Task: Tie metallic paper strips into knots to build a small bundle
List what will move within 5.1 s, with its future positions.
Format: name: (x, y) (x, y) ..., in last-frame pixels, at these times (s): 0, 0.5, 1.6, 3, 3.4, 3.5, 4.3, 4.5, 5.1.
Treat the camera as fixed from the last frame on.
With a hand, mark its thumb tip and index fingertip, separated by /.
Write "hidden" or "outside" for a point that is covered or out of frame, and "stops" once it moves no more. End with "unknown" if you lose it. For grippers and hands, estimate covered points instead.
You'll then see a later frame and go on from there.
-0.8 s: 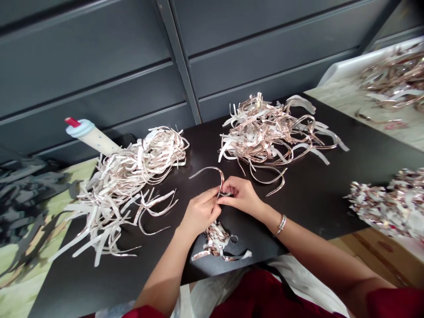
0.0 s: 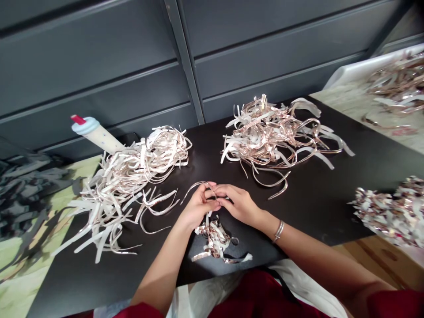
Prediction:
rose-gold and white paper strip: (207, 185) (205, 185) (216, 189) (203, 190) (198, 189) (169, 179) (155, 180) hidden hidden
rose-gold and white paper strip: (286, 183) (286, 183) (286, 183) (286, 183) (286, 183) (286, 183) (286, 183) (282, 189) (228, 178)
left hand: (223, 203)/(215, 187) (220, 204)/(211, 187) (219, 200)/(215, 208) (214, 193)/(215, 187) (202, 191)/(211, 191) (184, 188)/(193, 184) (177, 185)/(176, 177) (193, 185)/(195, 179) (215, 192)/(220, 214)
right hand: (220, 199)/(213, 195) (222, 203)/(207, 195) (227, 186)/(223, 191) (232, 196)/(215, 186) (239, 186)/(231, 174) (242, 180)/(239, 168) (257, 212)/(245, 202) (280, 196)/(277, 199) (218, 192)/(222, 196)

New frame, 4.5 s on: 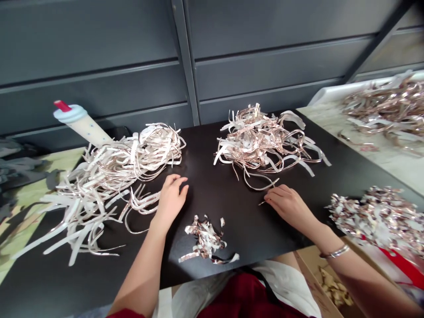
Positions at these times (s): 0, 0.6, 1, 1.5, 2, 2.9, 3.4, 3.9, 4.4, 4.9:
rose-gold and white paper strip: (270, 192) (223, 177) (194, 183) (185, 202) (198, 214) (204, 220) (194, 216) (184, 210) (205, 182) (214, 173)
left hand: (185, 185)/(188, 179) (208, 192)/(211, 214) (206, 190)/(201, 199) (211, 196)/(210, 197) (213, 195)/(214, 201) (213, 197)/(216, 199) (214, 197)/(215, 201) (212, 195)/(208, 203) (217, 204)/(212, 211) (206, 200)/(208, 208)
right hand: (267, 199)/(265, 202) (212, 192)/(215, 196) (213, 198)/(208, 199) (214, 197)/(212, 202) (215, 196)/(209, 199) (217, 196)/(214, 201) (218, 197)/(220, 200) (214, 197)/(215, 200) (216, 203)/(216, 205) (217, 195)/(212, 198)

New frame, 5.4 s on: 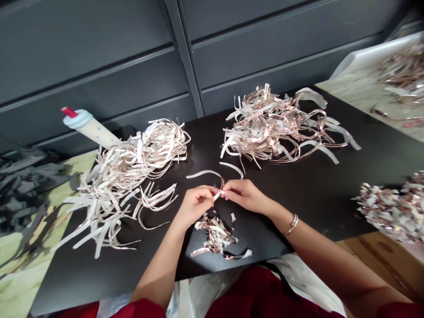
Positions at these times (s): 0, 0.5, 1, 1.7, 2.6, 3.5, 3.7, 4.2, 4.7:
rose-gold and white paper strip: (216, 174) (204, 181) (197, 183) (201, 183) (211, 182) (202, 188) (198, 186) (188, 186) (156, 178)
left hand: (219, 201)/(215, 207) (219, 202)/(214, 185) (217, 201)/(212, 185) (212, 195)/(208, 193) (216, 199)/(221, 186) (210, 192)/(212, 182) (208, 187)/(211, 184) (189, 188)/(201, 185) (171, 180)/(177, 172)
right hand: (224, 193)/(225, 199) (222, 198)/(209, 194) (222, 201)/(206, 196) (235, 190)/(229, 188) (215, 190)/(213, 190) (223, 188)/(212, 175) (223, 193)/(209, 179) (230, 188)/(222, 168) (206, 235)/(192, 235)

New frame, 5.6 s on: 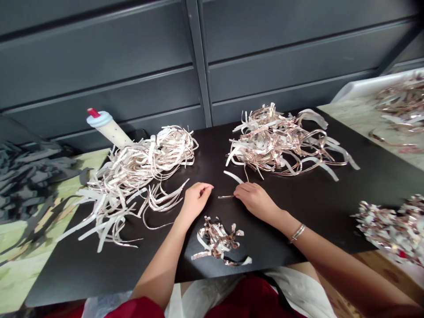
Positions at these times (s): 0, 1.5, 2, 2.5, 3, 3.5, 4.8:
rose-gold and white paper strip: (238, 184) (198, 206) (210, 215) (208, 216) (212, 218) (219, 226) (211, 196)
left hand: (211, 188)/(214, 189) (217, 193)/(216, 196) (221, 196)/(226, 201) (220, 195)/(225, 201) (224, 198)/(227, 205) (223, 199)/(227, 198) (226, 196)/(218, 206)
right hand: (238, 193)/(236, 198) (224, 192)/(221, 197) (224, 193)/(220, 199) (224, 192)/(219, 197) (229, 193)/(226, 200) (228, 195)/(226, 202) (221, 196)/(222, 204)

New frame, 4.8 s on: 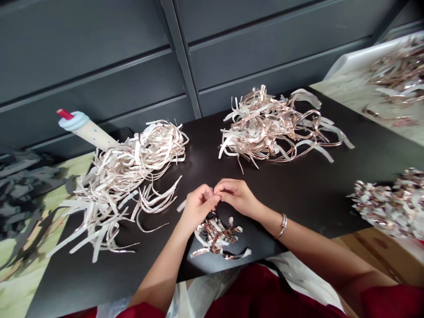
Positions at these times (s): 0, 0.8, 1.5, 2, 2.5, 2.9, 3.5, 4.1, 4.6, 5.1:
rose-gold and white paper strip: (202, 194) (216, 169) (212, 186) (215, 177) (215, 180) (211, 181) (217, 184) (221, 175) (219, 176) (214, 177)
left hand: (218, 193)/(212, 203) (215, 194)/(219, 196) (223, 203)/(221, 182) (215, 195)/(221, 185) (217, 194)/(224, 185) (216, 192)/(221, 181) (222, 197)/(226, 183) (213, 193)/(221, 181) (214, 191)/(218, 177) (216, 197)/(220, 183)
right hand: (213, 193)/(216, 201) (217, 204)/(216, 192) (223, 193)/(216, 199) (223, 190)/(221, 191) (221, 192)/(214, 195) (221, 192)/(213, 190) (226, 186)/(219, 187) (229, 183)/(225, 183) (219, 194)/(213, 189) (227, 188)/(219, 193)

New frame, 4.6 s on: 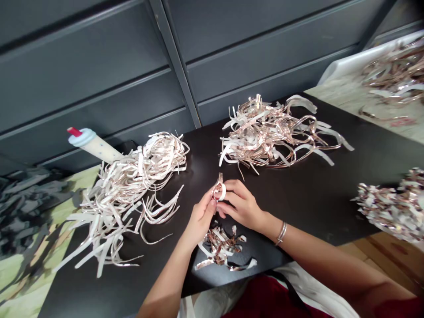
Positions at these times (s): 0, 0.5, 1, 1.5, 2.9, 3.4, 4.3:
rose-gold and white paper strip: (219, 185) (215, 186) (217, 183) (214, 183) (196, 188) (175, 190) (197, 220)
left hand: (216, 200)/(219, 186) (218, 205)/(222, 191) (217, 202)/(223, 195) (214, 199)/(221, 195) (199, 192)/(197, 180) (192, 205)/(207, 196) (216, 202)/(215, 212)
right hand: (220, 203)/(214, 198) (228, 197)/(221, 202) (229, 193)/(225, 196) (217, 208)/(211, 197) (218, 232)/(219, 235) (221, 235)/(227, 238) (216, 201)/(218, 206)

